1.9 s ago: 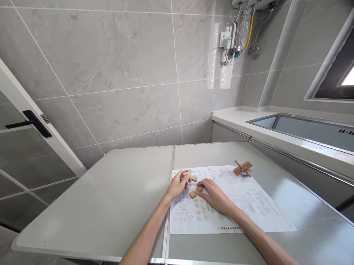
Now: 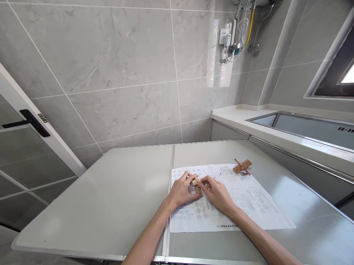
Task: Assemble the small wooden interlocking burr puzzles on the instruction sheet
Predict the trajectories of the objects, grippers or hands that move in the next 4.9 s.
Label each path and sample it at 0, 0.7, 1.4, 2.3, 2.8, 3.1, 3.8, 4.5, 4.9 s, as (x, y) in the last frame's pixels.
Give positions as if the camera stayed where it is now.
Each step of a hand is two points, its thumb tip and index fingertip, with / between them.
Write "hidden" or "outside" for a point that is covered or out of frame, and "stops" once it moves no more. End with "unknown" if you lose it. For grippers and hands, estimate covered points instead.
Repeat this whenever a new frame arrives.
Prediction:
light wooden notched burr puzzle: (196, 184) (196, 181) (198, 184) (223, 168) (226, 169) stops
left hand: (202, 194)/(201, 178) (204, 192)/(200, 174) (204, 198)/(204, 177) (198, 184)/(199, 181) (200, 191)/(203, 191) (200, 190)/(198, 196) stops
right hand: (199, 183)/(200, 185) (202, 178)/(199, 179) (202, 178)/(208, 192) (222, 168)/(222, 172) (206, 177)/(207, 179) (201, 186)/(202, 189) stops

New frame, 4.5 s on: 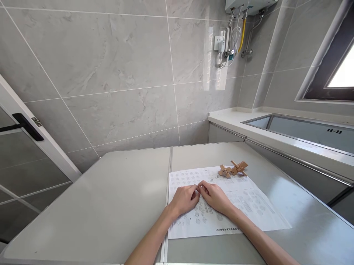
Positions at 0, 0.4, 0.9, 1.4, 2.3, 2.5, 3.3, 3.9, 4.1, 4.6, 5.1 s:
brown flat slotted wooden puzzle: (239, 169) (239, 169) (239, 169) (239, 169) (239, 169) (240, 168) (238, 167) (221, 161) (203, 172) (198, 184) (196, 185)
left hand: (198, 193)/(197, 199) (198, 194)/(196, 199) (198, 193)/(196, 199) (197, 193)/(196, 198) (197, 194)/(201, 196) (197, 194)/(201, 196) (198, 195)/(201, 196) (197, 194)/(201, 196) (197, 189)/(197, 188) (207, 201)/(196, 174) (204, 194)/(194, 179)
right hand: (201, 188)/(199, 192) (201, 188)/(199, 192) (201, 188)/(199, 192) (201, 188)/(199, 191) (234, 165)/(230, 171) (245, 166)/(238, 169) (238, 168)/(243, 170) (221, 168)/(225, 177) (208, 179)/(213, 187) (206, 190)/(212, 196) (200, 186)/(207, 194)

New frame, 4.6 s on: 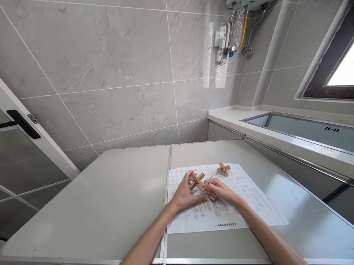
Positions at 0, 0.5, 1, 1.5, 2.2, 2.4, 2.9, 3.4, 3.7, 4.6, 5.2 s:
left hand: (206, 198)/(195, 172) (203, 191)/(193, 177) (203, 191)/(196, 172) (205, 195)/(194, 170) (203, 188)/(191, 170) (205, 192)/(193, 171) (203, 191)/(193, 172) (204, 192)/(195, 174) (202, 187)/(192, 171) (203, 190)/(194, 169) (199, 182)/(193, 169)
right hand: (205, 187)/(211, 193) (200, 183)/(206, 191) (200, 181)/(200, 186) (201, 180)/(200, 183) (204, 183)/(201, 175) (205, 182)/(201, 175) (204, 183)/(199, 180) (205, 183)/(199, 185) (203, 184)/(198, 181) (202, 179)/(201, 182) (203, 178)/(203, 180)

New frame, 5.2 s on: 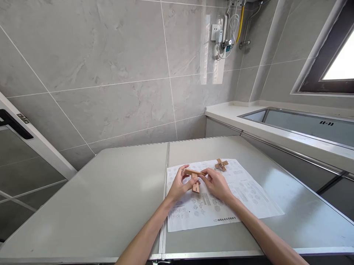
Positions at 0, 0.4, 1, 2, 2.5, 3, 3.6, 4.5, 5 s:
brown flat slotted wooden puzzle: (195, 180) (193, 180) (193, 181) (191, 177) (193, 186) (193, 187) (195, 189) (184, 176) (179, 174)
left hand: (196, 179)/(190, 166) (194, 174)/(189, 172) (194, 175)/(187, 175) (186, 170)/(187, 170) (188, 177)/(189, 178) (187, 177)/(186, 180) (204, 198)/(197, 178) (186, 178)/(185, 170) (182, 177)/(181, 167)
right hand: (201, 174)/(201, 177) (201, 175)/(201, 177) (200, 175)/(202, 179) (204, 168)/(204, 173) (201, 178)/(199, 183) (200, 180)/(200, 184) (200, 179)/(201, 182) (202, 178)/(201, 182) (203, 177)/(203, 182)

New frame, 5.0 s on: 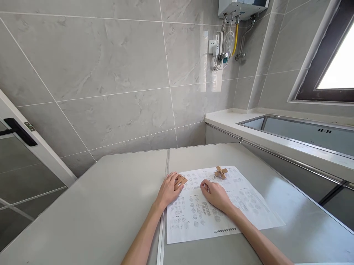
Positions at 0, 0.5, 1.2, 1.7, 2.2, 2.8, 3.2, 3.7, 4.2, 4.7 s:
light wooden notched burr puzzle: (221, 173) (219, 173) (194, 182) (190, 181) (193, 185) (195, 185) (194, 184) (190, 180) (192, 182) (191, 183)
brown flat slotted wooden puzzle: (179, 182) (168, 177) stops
left hand: (182, 185)/(181, 175) (185, 186)/(187, 178) (190, 181)/(195, 182) (192, 187)/(189, 174) (197, 197)/(191, 176) (203, 197)/(192, 176) (201, 194)/(190, 175) (196, 188)/(186, 173) (199, 192)/(191, 176) (196, 189)/(189, 175)
right hand: (204, 186)/(203, 191) (213, 178)/(217, 167) (199, 180)/(199, 185) (194, 184)/(193, 192) (195, 192)/(196, 199) (198, 190)/(195, 187) (196, 192)/(195, 183) (194, 192)/(191, 184) (194, 186)/(192, 188) (194, 185)/(192, 190)

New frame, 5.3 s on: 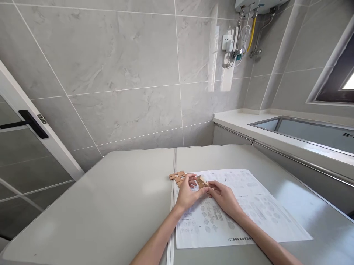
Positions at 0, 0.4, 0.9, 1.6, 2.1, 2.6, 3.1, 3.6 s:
light wooden notched burr puzzle: (201, 183) (201, 183) (204, 185) (207, 190) (208, 191) (207, 192) (206, 196) (186, 194)
left hand: (209, 189)/(197, 176) (209, 188)/(197, 179) (209, 198)/(199, 181) (210, 203)/(204, 185) (214, 205)/(206, 185) (214, 205)/(207, 184) (217, 209)/(210, 186) (193, 204)/(189, 184)
right hand: (207, 187)/(205, 186) (208, 186)/(206, 186) (210, 182)/(210, 184) (216, 185)/(219, 192) (216, 193)/(221, 199) (215, 197)/(211, 194) (215, 201)/(212, 202) (233, 220)/(225, 210)

